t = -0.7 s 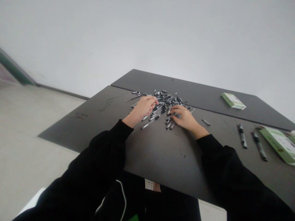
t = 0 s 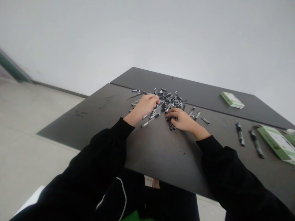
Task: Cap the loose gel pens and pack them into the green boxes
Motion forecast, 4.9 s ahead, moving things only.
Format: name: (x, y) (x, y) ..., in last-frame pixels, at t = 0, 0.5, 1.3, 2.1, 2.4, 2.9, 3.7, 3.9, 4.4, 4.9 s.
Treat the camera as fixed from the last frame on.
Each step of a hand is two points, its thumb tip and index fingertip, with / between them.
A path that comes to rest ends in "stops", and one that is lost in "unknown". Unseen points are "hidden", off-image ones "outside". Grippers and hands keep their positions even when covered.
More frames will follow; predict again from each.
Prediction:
left hand: (157, 99)/(159, 104) (158, 100)/(160, 106) (159, 102)/(160, 107) (162, 103)/(161, 106) (173, 106)/(170, 113) (173, 108)/(174, 117) (166, 106)/(168, 114) (164, 104)/(166, 111) stops
right hand: (172, 119)/(165, 119) (212, 112)/(206, 107) (203, 112)/(196, 109) (194, 110)/(193, 110) (174, 108)/(174, 107) (186, 103)/(184, 102) (184, 106)/(183, 108) (177, 112)/(173, 111) (171, 116)/(172, 118) (172, 115)/(172, 112)

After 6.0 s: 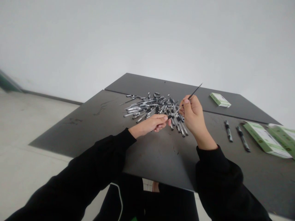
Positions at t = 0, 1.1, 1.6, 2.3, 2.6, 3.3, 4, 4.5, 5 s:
clear gel pen with black grip: (166, 118) (164, 119) (164, 118) (164, 113) (163, 113) (166, 112) (161, 111) (162, 113) (162, 109)
thin ink refill: (189, 98) (173, 110) (169, 111) hidden hidden hidden hidden hidden hidden
left hand: (170, 117)/(169, 125) (167, 117)/(166, 125) (166, 116)/(166, 124) (167, 115)/(163, 121) (164, 113)/(161, 121) (163, 110)/(162, 119) (157, 106)/(159, 111) (162, 110)/(165, 118) (162, 110)/(161, 118)
right hand: (184, 97)/(183, 102) (178, 105)/(178, 101) (175, 106)/(173, 102) (171, 108)/(169, 104) (169, 108)/(168, 108) (178, 102)/(177, 104) (176, 104)/(175, 105) (174, 104)/(173, 106) (179, 105)/(180, 101)

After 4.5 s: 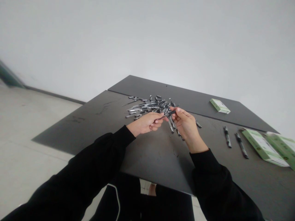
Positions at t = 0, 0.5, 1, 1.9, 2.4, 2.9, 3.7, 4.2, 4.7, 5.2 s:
clear gel pen with black grip: (163, 116) (164, 112) (166, 114) (173, 124) (172, 124) (172, 124) (173, 126) (177, 126) (218, 117) (232, 138)
pen cap: (199, 125) (198, 125) (198, 125) (188, 123) (188, 124) (188, 124) (183, 126) (186, 125) (231, 106) (234, 130)
left hand: (163, 113)/(166, 121) (163, 113)/(162, 120) (165, 117)/(160, 125) (168, 123)/(163, 131) (169, 122)/(166, 129) (168, 122)/(166, 129) (169, 125)/(166, 130) (172, 125)/(168, 131) (174, 130)/(175, 140) (171, 141)/(170, 150)
right hand: (175, 108)/(174, 109) (180, 108)/(181, 105) (200, 126)/(199, 126) (189, 126)/(188, 123) (189, 125)/(188, 123) (189, 125)/(189, 122) (183, 128)/(183, 126) (186, 126)/(186, 124) (211, 113)/(207, 122) (229, 135)/(233, 141)

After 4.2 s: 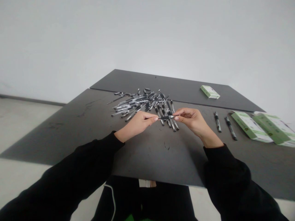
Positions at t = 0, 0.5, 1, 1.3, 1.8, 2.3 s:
clear gel pen with black grip: (161, 118) (204, 103) (222, 123) stops
pen cap: (171, 117) (217, 89) (224, 115) (220, 116) stops
left hand: (160, 118)/(157, 125) (163, 123)/(165, 133) (162, 134)/(162, 143) (161, 135)/(162, 143) (160, 135)/(160, 143) (164, 118)/(166, 115)
right hand: (174, 117)/(174, 115) (199, 100)/(196, 110) (219, 120)/(224, 125) (220, 120)/(223, 126) (183, 114)/(178, 110) (184, 111)/(184, 111)

